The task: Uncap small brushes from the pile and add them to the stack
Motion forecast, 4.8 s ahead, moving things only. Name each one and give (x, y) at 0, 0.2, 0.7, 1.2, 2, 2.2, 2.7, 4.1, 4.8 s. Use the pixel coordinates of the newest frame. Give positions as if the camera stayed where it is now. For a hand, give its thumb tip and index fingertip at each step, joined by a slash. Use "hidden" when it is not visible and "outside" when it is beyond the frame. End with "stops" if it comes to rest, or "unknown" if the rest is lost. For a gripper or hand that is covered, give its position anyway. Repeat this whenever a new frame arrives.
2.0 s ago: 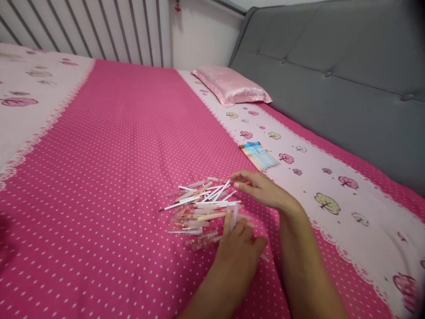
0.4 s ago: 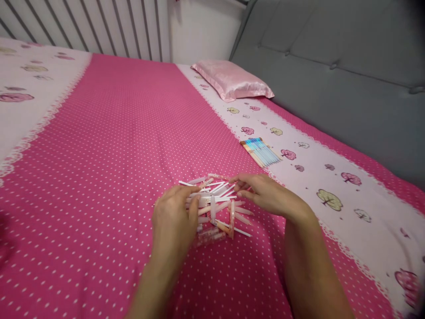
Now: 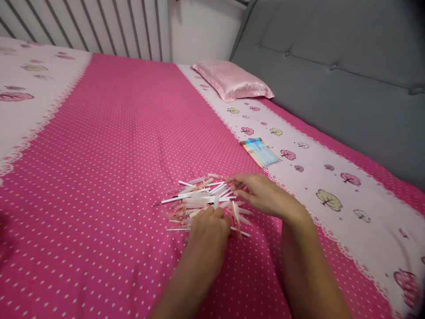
translucent pink front barrel with cream end: hidden hidden hidden hidden (197, 213) (197, 213) (197, 213) (174, 185) (177, 184)
peach barrel with brown end: (220, 209) (217, 205) (208, 193) (200, 191) (210, 194) stops
left hand: (224, 227)/(231, 236) (221, 229)/(227, 238) (210, 201)/(213, 200) (206, 190)/(201, 189) (175, 220)/(182, 215) (172, 217)/(181, 218) (185, 201)/(186, 196) (182, 181)/(172, 184) (186, 180)/(176, 180)
right hand: (237, 189)/(229, 192) (237, 189)/(229, 192) (234, 188)/(230, 192) (234, 189)/(228, 193) (235, 191)/(228, 194) (235, 191)/(227, 193) (233, 192)/(226, 194) (223, 214)/(219, 220) (230, 213)/(223, 215)

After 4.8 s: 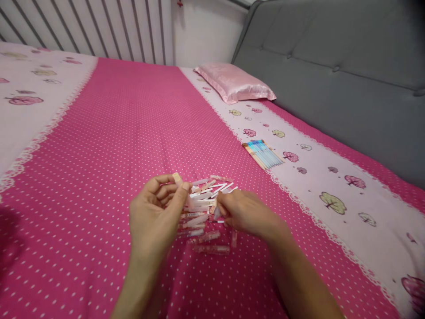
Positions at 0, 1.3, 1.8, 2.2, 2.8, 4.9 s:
translucent pink front barrel with cream end: (181, 185) (190, 186) (201, 192) (208, 197) (208, 197) (195, 187)
thin white insert with dark tip: hidden (232, 187) (264, 174) (246, 167) (240, 162) (193, 173)
left hand: (190, 182)/(181, 181) (199, 184)/(190, 182) (208, 195)/(204, 191) (212, 198)/(212, 195) (215, 199)/(214, 196) (202, 190)/(200, 184)
right hand: (233, 214)/(226, 217) (234, 179)/(240, 176) (237, 170)/(232, 162) (230, 175)/(219, 174) (229, 176)/(252, 129) (249, 205)/(235, 201)

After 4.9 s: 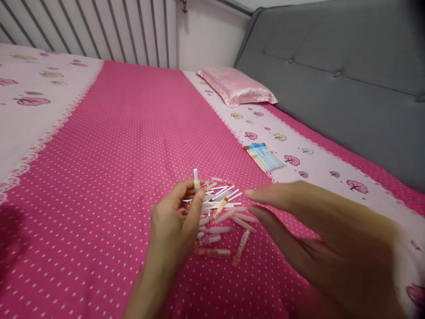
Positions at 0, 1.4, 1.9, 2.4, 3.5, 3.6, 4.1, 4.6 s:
translucent pink front barrel with cream end: (197, 189) (199, 190) (205, 198) (205, 200) (206, 202) (206, 202) (206, 203) (203, 205)
thin white insert with dark tip: (196, 175) (203, 178) (216, 191) (218, 193) hidden hidden hidden hidden
peach barrel with brown end: (221, 206) (227, 188) (240, 181) (240, 184) (227, 194) stops
left hand: (204, 192)/(202, 186) (205, 193)/(205, 187) (206, 201)/(210, 193) (206, 201)/(210, 193) (208, 203)/(213, 195) (207, 203)/(213, 194) (209, 203)/(216, 195) (208, 204)/(209, 201)
right hand: (250, 207)/(237, 204) (231, 187)/(228, 190) (242, 182)/(236, 182) (244, 186)/(237, 185) (236, 193)/(228, 193) (235, 193)/(228, 193) (233, 194)/(226, 194) (231, 197)/(225, 192)

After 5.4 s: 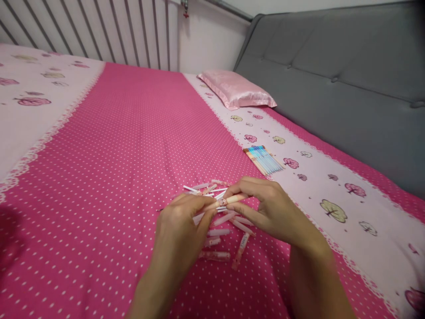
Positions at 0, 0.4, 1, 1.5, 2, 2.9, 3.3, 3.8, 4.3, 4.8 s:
left hand: (213, 208)/(218, 203) (215, 207)/(221, 207) (215, 208)/(222, 207) (214, 208)/(222, 206) (216, 208)/(223, 208) stops
right hand: (230, 201)/(226, 203) (231, 201)/(226, 203) (229, 202)/(229, 206) (227, 210)/(222, 195) (227, 205)/(227, 208) (226, 207)/(227, 210) (224, 204)/(228, 213) (228, 206)/(223, 207) (228, 206)/(224, 211) (228, 205)/(226, 213)

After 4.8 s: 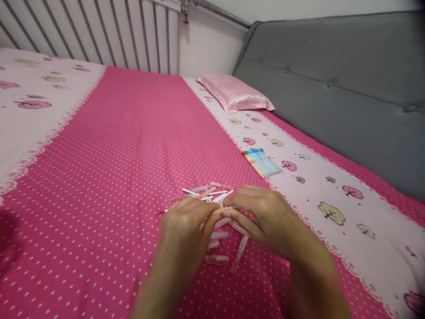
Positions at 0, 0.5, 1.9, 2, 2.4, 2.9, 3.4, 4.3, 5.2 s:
translucent pink front barrel with cream end: (211, 214) (206, 210) (161, 194) (163, 192) (164, 193) (168, 193) (177, 193) (199, 193) (201, 195)
peach barrel with brown end: (227, 209) (229, 201) (158, 161) (161, 161) (162, 161) (169, 164) (180, 165) (214, 184) (216, 189)
left hand: (220, 212)/(223, 212) (209, 208)/(214, 206) (165, 187)/(163, 175) (166, 187)/(165, 175) (168, 186)/(167, 174) (173, 188)/(173, 176) (181, 189)/(181, 179) (198, 198)/(202, 188) (200, 199)/(207, 189)
right hand: (226, 208)/(225, 216) (238, 201)/(233, 195) (193, 222)/(186, 223) (192, 223)/(185, 223) (190, 228)/(188, 230) (195, 224)/(191, 228) (195, 222)/(189, 226) (246, 182)/(238, 171) (244, 184)/(237, 177)

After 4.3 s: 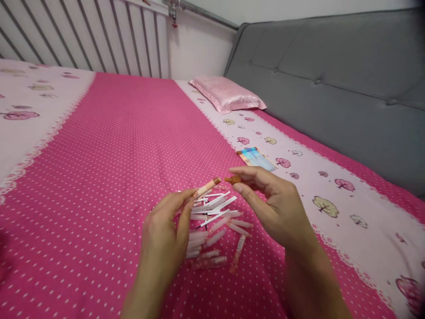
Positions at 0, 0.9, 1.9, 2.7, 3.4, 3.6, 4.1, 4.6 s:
translucent pink front barrel with cream end: (193, 197) (195, 198) (190, 210) (192, 207) (190, 208) (191, 208) (192, 209) (190, 205)
peach barrel with brown end: (208, 187) (211, 192) (184, 179) (175, 180) (164, 180) (162, 180) (163, 180) (156, 180)
small brown cap: (232, 180) (228, 185) (179, 161) (164, 162) (147, 162) (145, 163) (146, 163) (134, 164)
left hand: (193, 202)/(197, 192) (195, 202)/(202, 192) (193, 198)/(188, 193) (188, 197)/(188, 187) (189, 195)/(187, 187) (187, 195)/(186, 186) (188, 195)/(187, 185) (185, 191)/(181, 185)
right hand: (238, 184)/(230, 173) (236, 186)/(229, 179) (202, 215)/(199, 207) (193, 218)/(188, 214) (191, 220)/(191, 212) (194, 220)/(192, 211) (194, 220)/(194, 213) (194, 214)/(194, 209)

